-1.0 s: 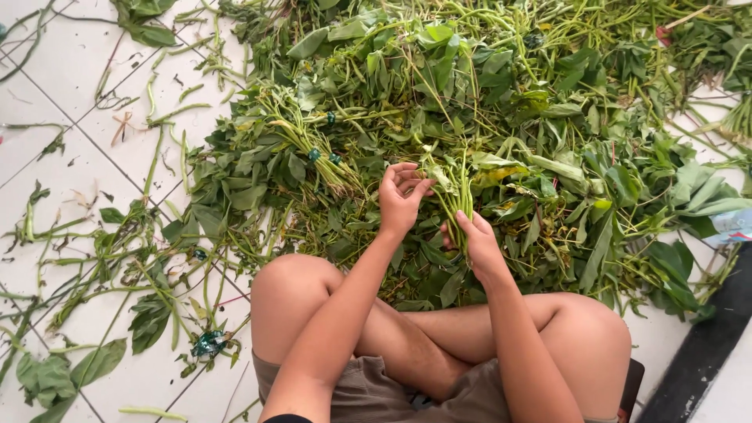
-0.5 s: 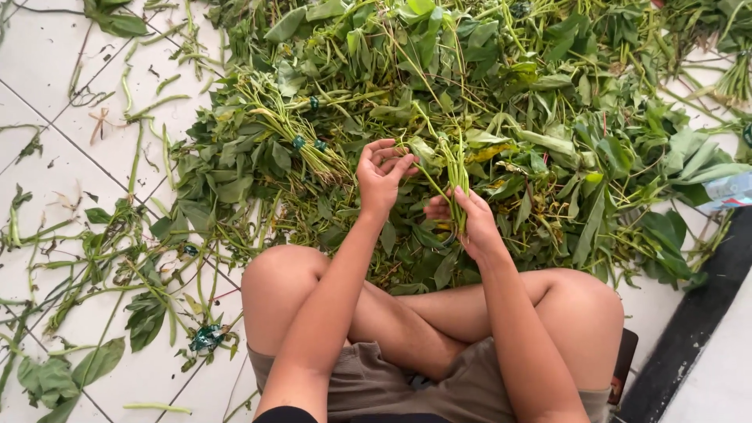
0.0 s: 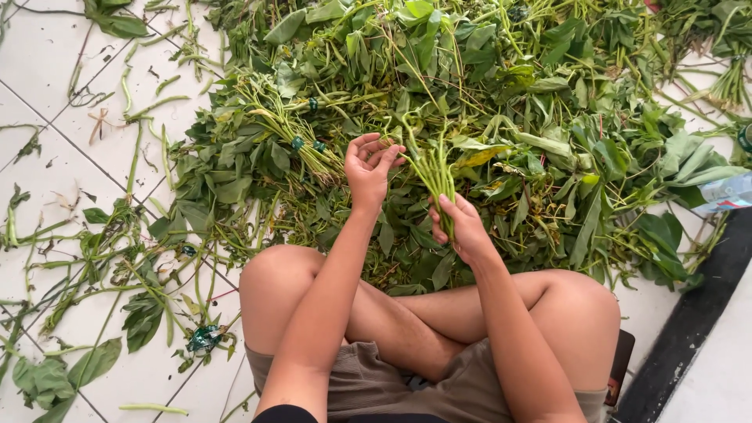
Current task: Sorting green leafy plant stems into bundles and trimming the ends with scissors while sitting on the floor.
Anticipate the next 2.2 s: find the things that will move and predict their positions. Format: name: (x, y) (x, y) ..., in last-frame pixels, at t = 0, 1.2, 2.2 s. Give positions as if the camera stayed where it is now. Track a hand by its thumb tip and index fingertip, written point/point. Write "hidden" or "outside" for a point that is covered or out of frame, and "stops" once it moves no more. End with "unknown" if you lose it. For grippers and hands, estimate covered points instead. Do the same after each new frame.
bunch of green stems: (437, 179) (425, 172) (476, 205)
left hand: (395, 146)/(376, 136) (442, 194)/(438, 205) (464, 223)/(453, 211)
right hand: (444, 194)/(435, 196) (432, 223)/(423, 206) (489, 176)/(481, 175)

